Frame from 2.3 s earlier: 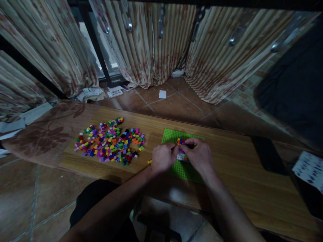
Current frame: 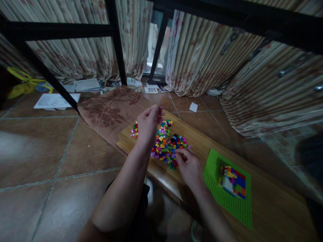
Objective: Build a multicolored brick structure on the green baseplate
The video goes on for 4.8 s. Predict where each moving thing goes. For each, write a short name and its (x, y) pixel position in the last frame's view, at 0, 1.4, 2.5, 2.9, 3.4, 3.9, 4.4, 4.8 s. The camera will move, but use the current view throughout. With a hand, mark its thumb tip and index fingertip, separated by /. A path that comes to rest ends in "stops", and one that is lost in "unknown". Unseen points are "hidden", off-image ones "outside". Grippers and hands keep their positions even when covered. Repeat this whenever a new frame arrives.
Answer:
lime green brick: hidden (216, 176) (218, 173) (219, 173) (220, 175) (233, 186) stops
left hand: (159, 104)/(163, 111) (215, 177)/(221, 175) (223, 175)/(229, 171) (224, 177)/(230, 169) (226, 179)/(233, 170) (226, 184)/(238, 178) (230, 182)/(235, 177) (229, 180)/(233, 175)
right hand: (177, 155)/(174, 153) (222, 183)/(220, 179) (257, 211)/(251, 206) (257, 210)/(252, 205) (258, 210)/(252, 205) (242, 196)/(239, 187) (239, 194)/(235, 189) (243, 195)/(239, 189)

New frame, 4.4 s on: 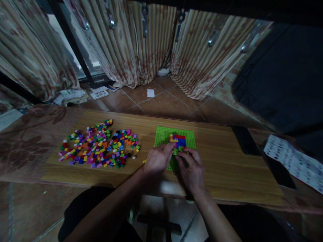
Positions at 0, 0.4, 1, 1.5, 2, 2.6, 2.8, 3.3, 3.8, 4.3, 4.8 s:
left hand: (172, 151)/(175, 145) (171, 149)/(175, 143) (173, 154)/(177, 145) (175, 155)/(176, 146) (175, 155)/(177, 144) (177, 154)/(178, 145) (178, 155)/(179, 147) (177, 157)/(179, 152) (176, 158)/(178, 152) (175, 157)/(178, 152) (144, 136)/(147, 128)
right hand: (179, 157)/(176, 155) (181, 156)/(178, 153) (180, 155)/(176, 152) (179, 155)/(177, 150) (181, 155)/(180, 150) (186, 157)/(184, 153) (186, 156)/(183, 152) (185, 158)/(178, 152) (185, 157)/(178, 152) (186, 158)/(178, 151) (166, 184)/(158, 175)

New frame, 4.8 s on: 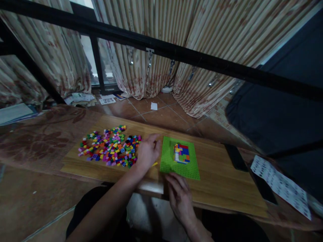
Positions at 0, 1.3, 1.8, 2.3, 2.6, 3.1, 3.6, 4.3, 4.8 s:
long yellow brick: (155, 164) hidden (143, 159) (153, 158) (158, 160) (165, 161) (159, 157) (113, 131) (116, 132)
left hand: (158, 141)/(161, 136) (108, 124)/(109, 123) (112, 125)/(114, 123) (154, 163)/(158, 161) (158, 164)/(162, 163) (163, 166)/(167, 164) (157, 162)/(162, 155) (111, 136)/(114, 128) (112, 138)/(118, 129)
right hand: (172, 185)/(166, 176) (140, 155)/(139, 153) (144, 156)/(146, 153) (155, 156)/(156, 154) (160, 157)/(161, 156) (169, 159)/(168, 158) (165, 163)/(166, 162) (134, 157)/(132, 157) (133, 157)/(133, 157)

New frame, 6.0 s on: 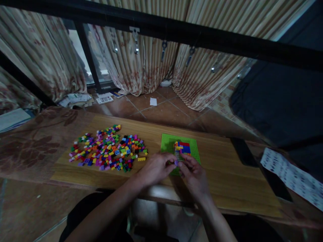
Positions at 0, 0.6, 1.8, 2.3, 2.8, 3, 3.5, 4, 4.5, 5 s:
long yellow brick: (142, 159) (142, 159) (142, 159) (142, 159) (142, 159) (142, 159) (142, 159) (142, 159) (140, 161) (134, 159)
small purple brick: (177, 163) (178, 155) (179, 152) (178, 152) (178, 152) hidden hidden hidden hidden hidden
left hand: (175, 165)/(178, 165) (176, 154)/(177, 152) (177, 154)/(178, 150) (176, 150)/(177, 150) (176, 150)/(178, 149) (176, 150)/(178, 148) (159, 141)/(162, 139) (104, 129)/(106, 126) (103, 129)/(105, 126) (72, 125)/(75, 122)
right hand: (180, 162)/(180, 155) (198, 157)/(196, 155) (181, 149)/(187, 142) (182, 149)/(187, 142) (181, 149)/(188, 142) (181, 149)/(187, 142) (193, 156)/(195, 150) (144, 170)/(146, 161) (144, 163)/(143, 163) (133, 157)/(131, 155)

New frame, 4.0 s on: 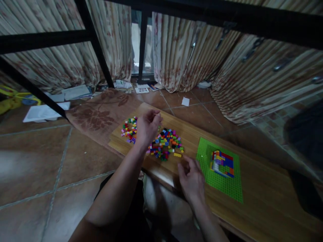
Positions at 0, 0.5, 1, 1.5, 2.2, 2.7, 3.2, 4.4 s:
long yellow brick: (178, 155) (176, 154) (170, 150) stops
small light blue brick: hidden hidden hidden hidden (199, 157) (221, 164) (223, 164) (226, 165)
left hand: (160, 115)/(161, 113) (160, 116)/(161, 113) (140, 106)/(141, 104) (140, 106)/(141, 104) (196, 161)/(201, 163) (214, 166)/(218, 166) (215, 166)/(222, 163) (216, 165)/(220, 160)
right hand: (181, 164)/(182, 156) (181, 158)/(178, 157) (172, 148)/(169, 146) (157, 142)/(155, 141) (200, 157)/(199, 156) (247, 182)/(244, 180) (253, 180)/(249, 179) (227, 168)/(227, 161)

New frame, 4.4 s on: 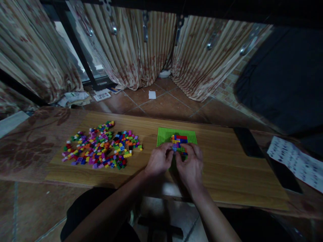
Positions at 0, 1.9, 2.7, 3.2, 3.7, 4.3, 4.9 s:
left hand: (172, 152)/(175, 146) (135, 128)/(136, 126) (65, 126)/(68, 123) (61, 126)/(64, 122) (53, 126)/(55, 123) (52, 127)/(54, 124) (55, 127)/(56, 123)
right hand: (179, 152)/(180, 145) (170, 160)/(174, 152) (124, 169)/(125, 163) (125, 165)/(124, 161) (120, 161)/(117, 158) (111, 162)/(111, 160) (110, 162)/(108, 160)

